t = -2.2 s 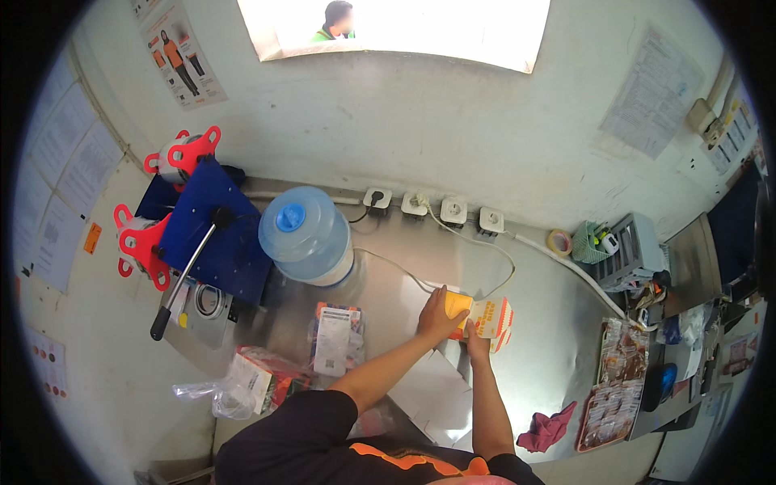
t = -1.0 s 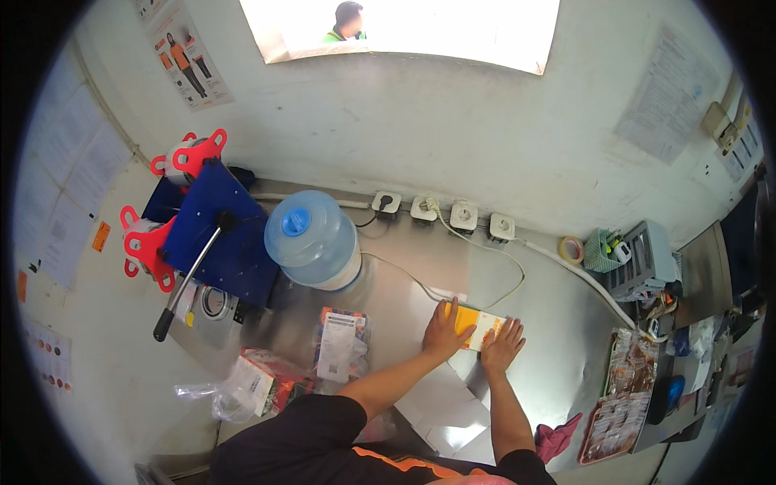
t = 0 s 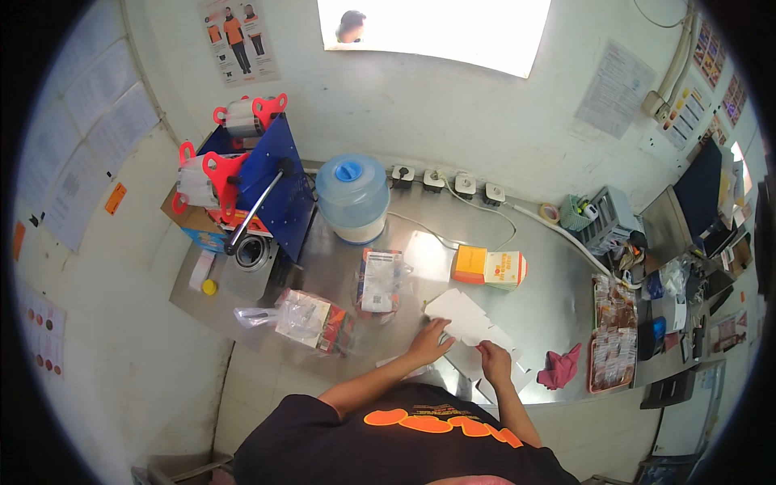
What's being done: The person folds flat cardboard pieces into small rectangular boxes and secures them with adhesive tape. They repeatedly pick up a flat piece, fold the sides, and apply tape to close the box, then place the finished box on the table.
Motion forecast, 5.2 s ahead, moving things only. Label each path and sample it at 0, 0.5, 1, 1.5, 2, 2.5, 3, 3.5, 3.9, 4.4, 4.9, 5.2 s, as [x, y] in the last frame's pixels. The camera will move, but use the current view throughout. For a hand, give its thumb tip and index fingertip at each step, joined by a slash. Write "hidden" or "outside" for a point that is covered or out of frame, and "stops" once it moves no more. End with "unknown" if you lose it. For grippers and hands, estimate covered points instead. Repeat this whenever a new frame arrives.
yellow and white printed cardboard box: [467, 330] [464, 323] [457, 328] [464, 335] [466, 338] [464, 348] [509, 243] [454, 303] [428, 278] [423, 302] [430, 272] [441, 324]
left hand: [454, 341]/[449, 317] [455, 289]/[435, 273] [440, 296]/[434, 297] [463, 313]/[459, 314] [463, 307]/[462, 311] [470, 327]/[462, 326] [486, 330]/[486, 314] [471, 307]/[472, 296] [468, 306]/[466, 294] [469, 313]/[468, 297] [462, 300]/[464, 287] [460, 331]/[464, 322]
right hand: [479, 349]/[479, 348] [495, 349]/[494, 344] [464, 325]/[469, 315] [468, 325]/[471, 320] [472, 324]/[474, 318] [471, 328]/[476, 309] [496, 307]/[504, 290] [478, 306]/[479, 297] [478, 307]/[477, 299] [479, 304]/[479, 299] [462, 315]/[475, 292] [471, 304]/[467, 315]

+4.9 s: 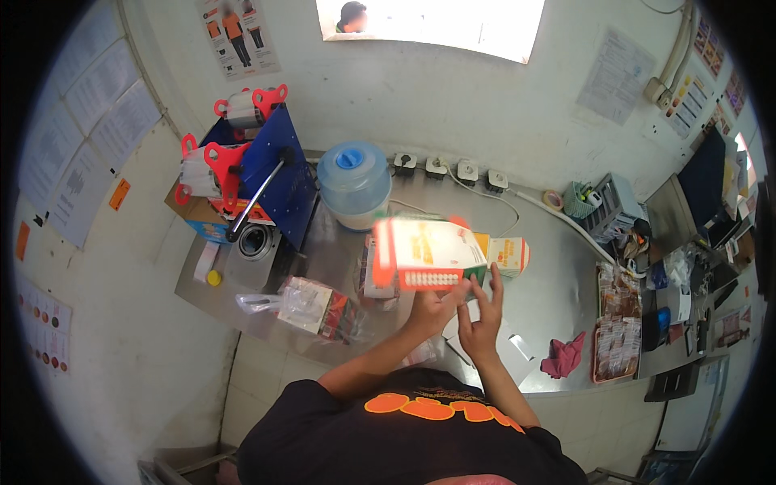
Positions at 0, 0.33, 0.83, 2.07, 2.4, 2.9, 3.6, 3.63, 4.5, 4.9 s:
yellow and white printed cardboard box: [428, 255] [439, 308] [456, 322] [443, 295] [461, 281] [451, 265] [457, 301] [455, 303] [446, 334] [450, 317]
left hand: [461, 284]/[464, 271] [461, 317]/[464, 307] [454, 278]/[466, 271] [472, 294]/[471, 291] [476, 287]/[475, 286] [467, 276]/[467, 263] [447, 275]/[451, 265] [447, 274]/[449, 266] [452, 292]/[444, 294] [464, 306]/[451, 305]
right hand: [462, 299]/[474, 276] [471, 288]/[467, 300] [485, 291]/[489, 284] [483, 296]/[487, 291] [491, 289]/[493, 288] [460, 303]/[475, 272] [468, 297]/[469, 280] [472, 294]/[473, 278] [465, 308]/[465, 304] [458, 313]/[460, 304]

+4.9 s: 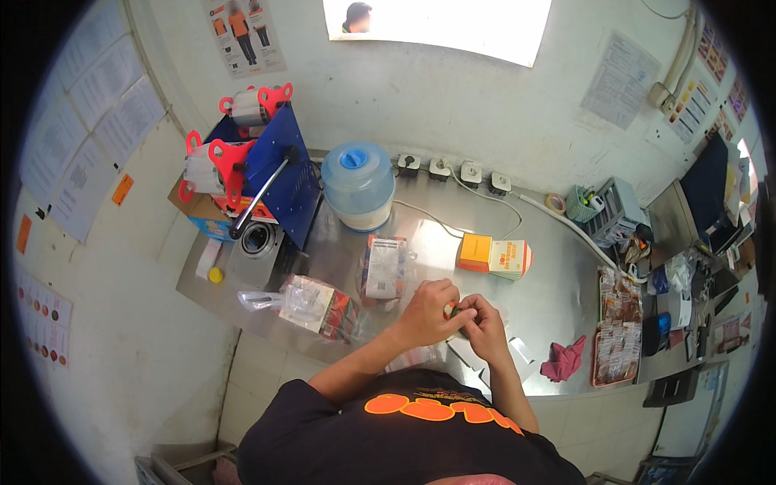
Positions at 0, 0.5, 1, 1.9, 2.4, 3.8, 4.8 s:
yellow and white printed cardboard box: [452, 318] [481, 288] [436, 273] [447, 280] [456, 283] [420, 295] [440, 304]
left hand: [466, 307]/[454, 306] [472, 343]/[453, 267] [456, 301]/[423, 257] [450, 297]/[429, 262] [457, 307]/[437, 264] [458, 289]/[465, 285] [456, 292]/[457, 287]
right hand: [460, 314]/[462, 305] [510, 285]/[513, 269] [454, 315]/[467, 283] [460, 306]/[461, 302] [461, 313]/[462, 310] [455, 302]/[468, 278] [459, 298]/[459, 286]

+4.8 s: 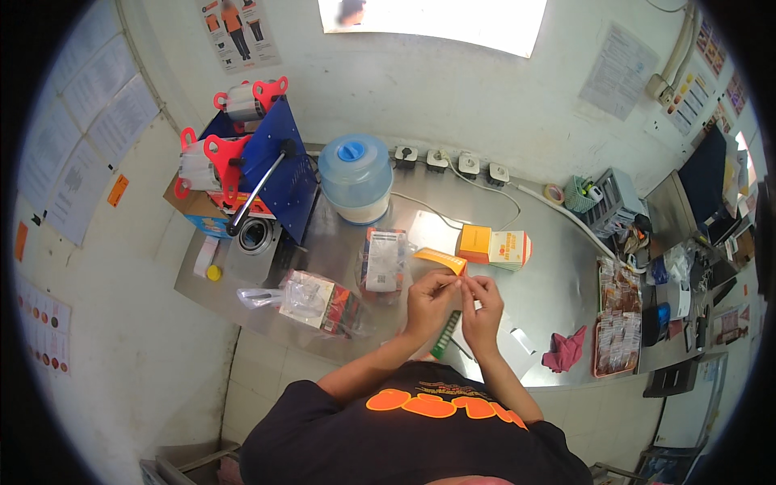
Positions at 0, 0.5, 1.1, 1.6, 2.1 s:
yellow and white printed cardboard box: [441, 297] [448, 242] [443, 262] [427, 295] [469, 253]
left hand: [457, 284]/[458, 280] [408, 248]/[414, 242] [432, 279]/[433, 258] [427, 282]/[428, 270] [461, 237]/[452, 211]
right hand: [461, 290]/[460, 278] [465, 291]/[462, 274] [456, 281]/[458, 265] [439, 292]/[446, 265] [476, 260]/[483, 234]

